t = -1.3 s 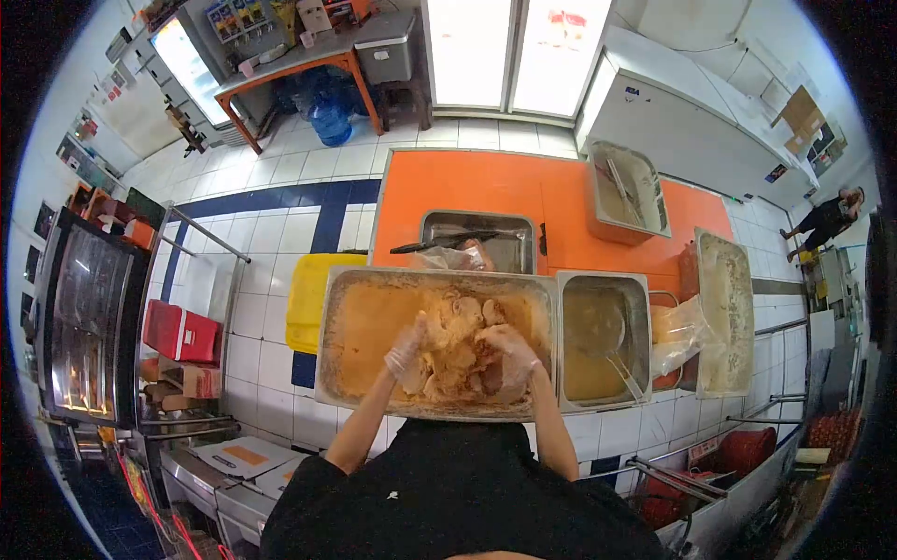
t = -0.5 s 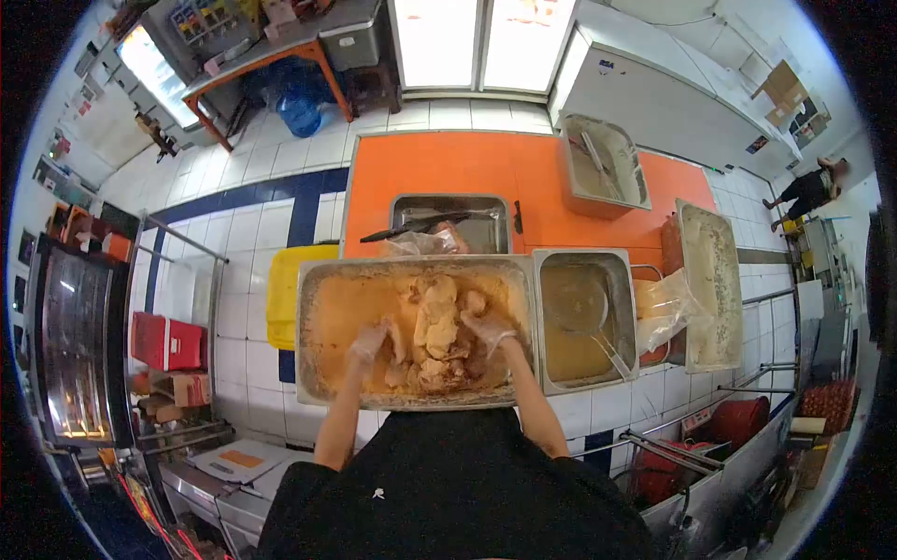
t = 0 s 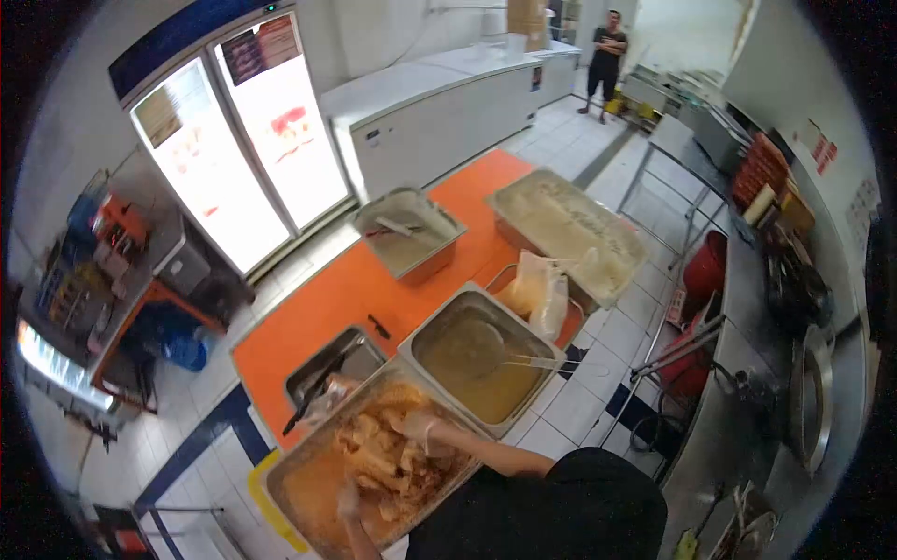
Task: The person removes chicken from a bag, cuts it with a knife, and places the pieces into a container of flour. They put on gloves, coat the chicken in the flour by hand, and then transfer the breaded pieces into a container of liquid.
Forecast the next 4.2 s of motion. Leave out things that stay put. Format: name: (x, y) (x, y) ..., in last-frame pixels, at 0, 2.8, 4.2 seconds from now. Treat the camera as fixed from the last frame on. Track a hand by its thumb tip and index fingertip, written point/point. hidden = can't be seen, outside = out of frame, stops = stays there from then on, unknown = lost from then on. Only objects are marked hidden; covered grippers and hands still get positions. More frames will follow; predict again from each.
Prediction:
left hand: (337, 475)/(353, 475) (348, 494)/(354, 503) (344, 493)/(337, 477)
right hand: (386, 432)/(396, 422) (407, 427)/(414, 423) (393, 428)/(388, 426)

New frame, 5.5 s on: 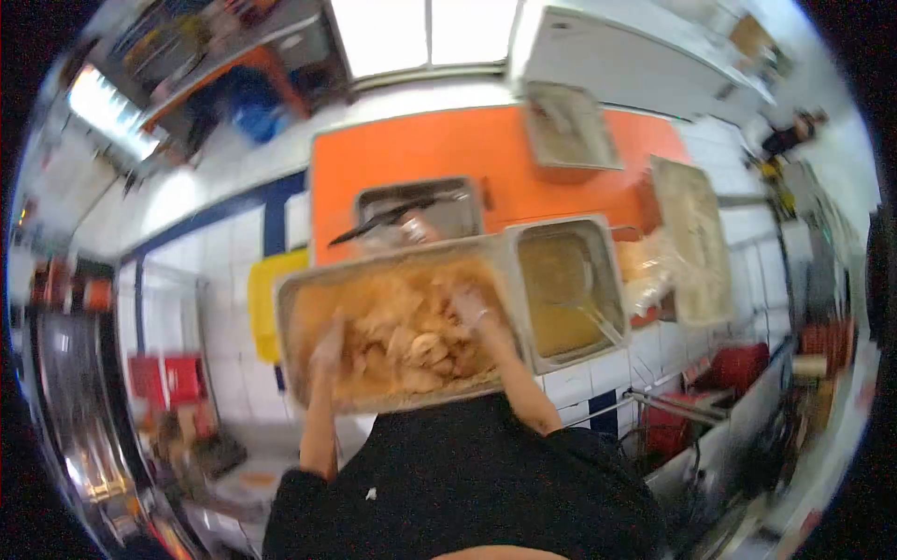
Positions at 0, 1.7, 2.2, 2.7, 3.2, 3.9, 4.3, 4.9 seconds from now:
pile of floured chicken pieces: (411, 343) (415, 338) (421, 331) (400, 339) (397, 350) (406, 343) (407, 327) (406, 319)
left hand: (348, 320)/(344, 319) (395, 315)/(384, 303) (355, 321)/(350, 301) (352, 304)/(345, 299) (338, 315)/(348, 312) (377, 350)/(390, 340) (373, 354)/(369, 330) (361, 303)/(370, 301)
right hand: (448, 314)/(440, 294) (410, 312)/(430, 280) (463, 305)/(464, 286) (423, 301)/(425, 281) (417, 297)/(412, 293) (432, 320)/(432, 314) (458, 342)/(451, 318) (466, 298)/(470, 299)

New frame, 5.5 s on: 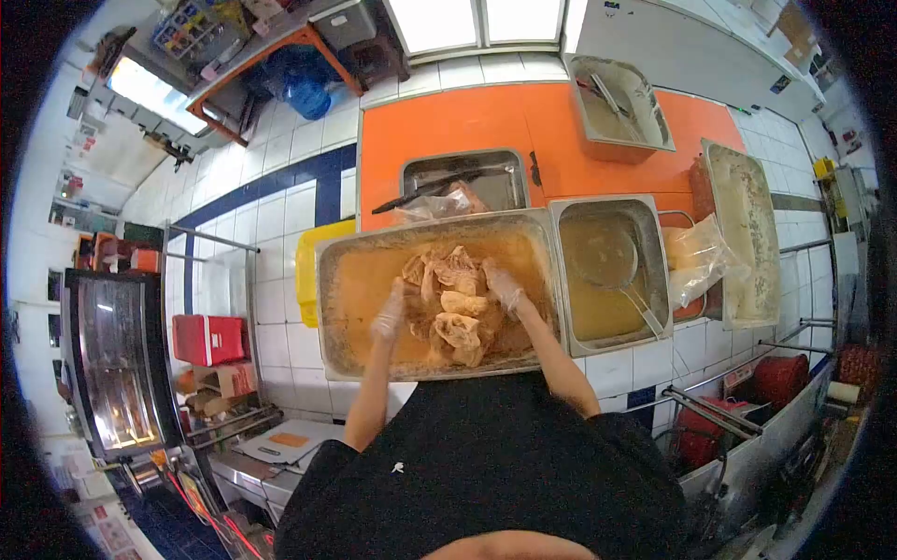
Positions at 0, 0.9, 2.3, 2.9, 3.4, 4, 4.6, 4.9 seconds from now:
pile of floured chicken pieces: (451, 305) (463, 307) (440, 315) (443, 327) (455, 318) (453, 324) (445, 337) (446, 334)
handful of floured chicken pieces: hidden hidden hidden hidden hidden (453, 257) (479, 284) (455, 266)
clump of floured chicken pieces: hidden hidden hidden hidden hidden (501, 313) (481, 325) (494, 329)
left hand: (410, 283)/(411, 289) (418, 269)/(411, 270) (379, 283)/(392, 263) (429, 276)/(421, 271) (439, 273)/(437, 267) (463, 259)/(441, 243) (493, 296)/(491, 285) (468, 278)/(473, 259)
right hand: (488, 281)/(486, 263) (480, 257)/(484, 254) (466, 258)/(461, 274) (454, 293)/(456, 267) (500, 289)/(505, 282) (493, 313)/(499, 309) (476, 327)/(479, 320) (499, 328)/(503, 310)

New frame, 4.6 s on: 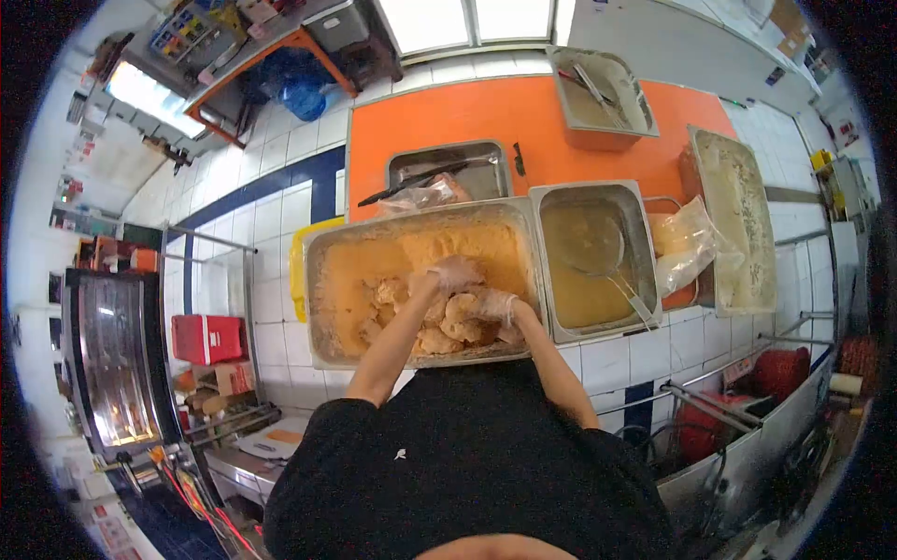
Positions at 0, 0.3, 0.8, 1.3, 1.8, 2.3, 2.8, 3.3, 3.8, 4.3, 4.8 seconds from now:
handful of floured chicken pieces: (462, 273) (436, 251) (448, 298) (384, 291) (388, 277) (424, 268) (403, 285) (392, 282) (387, 292) (385, 289) (365, 308)
clump of floured chicken pieces: (465, 314) (477, 317) (491, 318) (482, 317) (464, 302) (465, 299) (471, 303) (474, 295) (458, 286) (401, 292) (416, 297)
left hand: (476, 284)/(475, 274) (446, 263)/(452, 246) (460, 314)/(454, 292) (392, 296)/(386, 280) (388, 279)/(381, 277) (431, 254)/(415, 257) (394, 274)/(394, 268) (391, 277)/(385, 267) (385, 289)/(382, 280) (386, 290)/(380, 274) (366, 313)/(371, 296)
right hand: (460, 315)/(464, 309) (482, 315)/(487, 298) (498, 322)/(499, 315) (487, 333)/(473, 308) (462, 319)/(461, 298) (468, 303)/(473, 294) (466, 299)/(472, 290) (464, 295)/(469, 287) (455, 280)/(456, 278) (413, 286)/(405, 278) (407, 299)/(419, 293)

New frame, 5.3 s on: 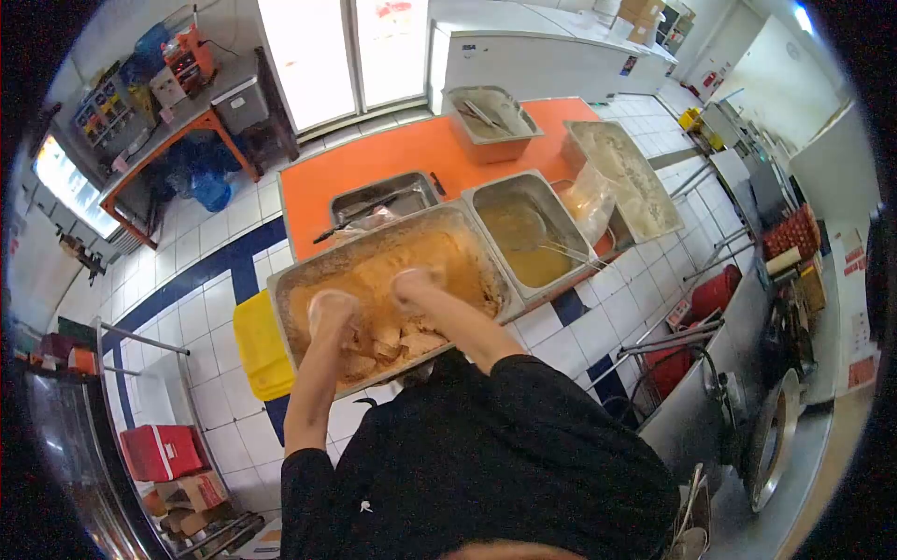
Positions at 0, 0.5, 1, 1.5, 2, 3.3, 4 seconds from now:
handful of floured chicken pieces: (343, 319) (359, 313) (521, 208) (501, 224) (501, 224) (494, 218) (505, 220)
clump of floured chicken pieces: (412, 290) (415, 307) (592, 247) (630, 229) (642, 210) (634, 224) (628, 224)
left hand: (358, 314)/(349, 311) (378, 311)/(367, 310) (531, 212)/(534, 191) (560, 223)/(543, 219) (547, 236)/(553, 240) (527, 262)/(518, 261) (545, 245)/(542, 249)
right hand: (404, 299)/(404, 298) (412, 313)/(409, 309) (598, 255)/(581, 235) (634, 232)/(618, 219) (647, 206)/(632, 198) (641, 221)/(626, 216) (634, 218)/(618, 212)

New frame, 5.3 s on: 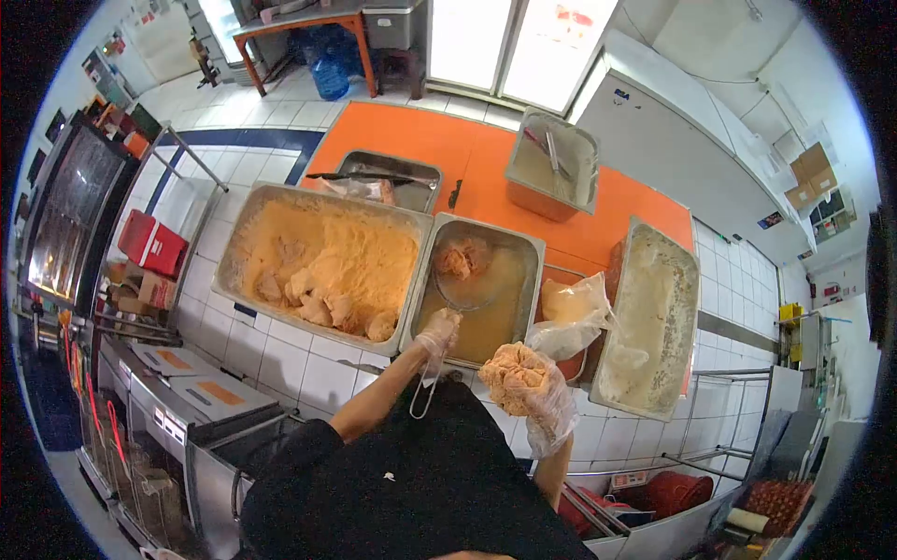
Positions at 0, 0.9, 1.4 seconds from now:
handful of floured chicken pieces: (461, 258) (470, 248) (382, 234)
clump of floured chicken pieces: (517, 377) (524, 359) (507, 340)
metal wire strainer: (467, 277) (469, 271) (380, 257)
left hand: (460, 316)/(461, 316) (440, 320)/(445, 317) (363, 317)/(366, 310)
right hand: (530, 380)/(536, 354) (530, 359)/(537, 335) (506, 341)/(516, 320)

